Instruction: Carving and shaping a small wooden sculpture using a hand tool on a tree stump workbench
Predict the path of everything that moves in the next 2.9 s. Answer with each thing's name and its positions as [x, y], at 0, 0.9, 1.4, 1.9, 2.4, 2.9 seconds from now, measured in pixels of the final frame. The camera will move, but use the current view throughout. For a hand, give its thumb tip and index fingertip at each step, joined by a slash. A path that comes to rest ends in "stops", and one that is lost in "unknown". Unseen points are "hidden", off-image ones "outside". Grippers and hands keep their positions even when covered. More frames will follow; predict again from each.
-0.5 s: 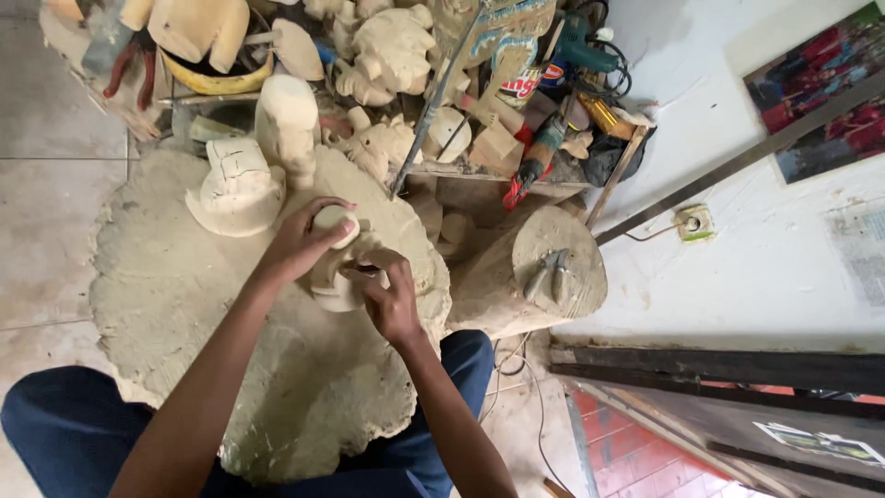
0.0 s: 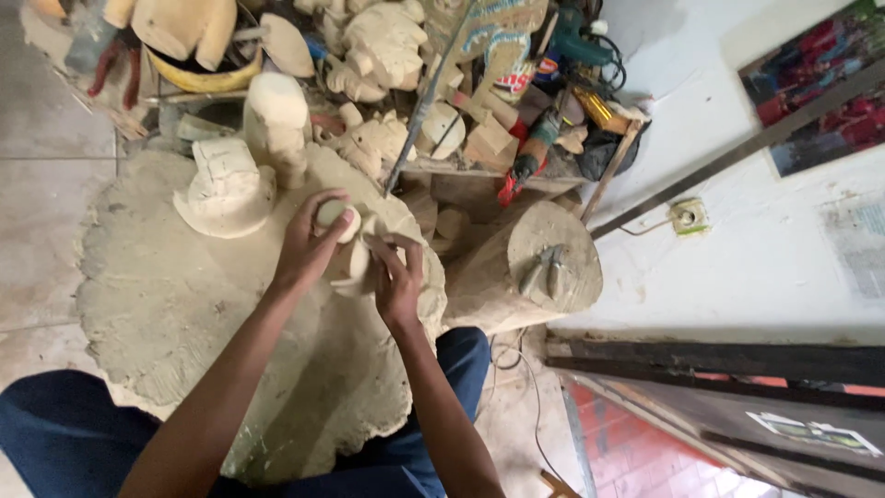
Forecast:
small pale wooden sculpture: [346, 249] [352, 239] [350, 237] [338, 243] [325, 243] [327, 248]
small dark hand tool: [376, 245] [376, 254] [375, 246] [363, 231] [367, 238] [367, 251]
left hand: [352, 211]/[342, 190] [345, 233]/[338, 214] [339, 233]/[337, 214] [335, 235]/[327, 217] [310, 252]/[297, 228] [323, 283]/[300, 243]
right hand: [377, 250]/[368, 240] [376, 261]/[370, 254] [382, 256]/[374, 248] [368, 238]/[362, 238] [371, 245]/[366, 243] [356, 256]/[356, 243]

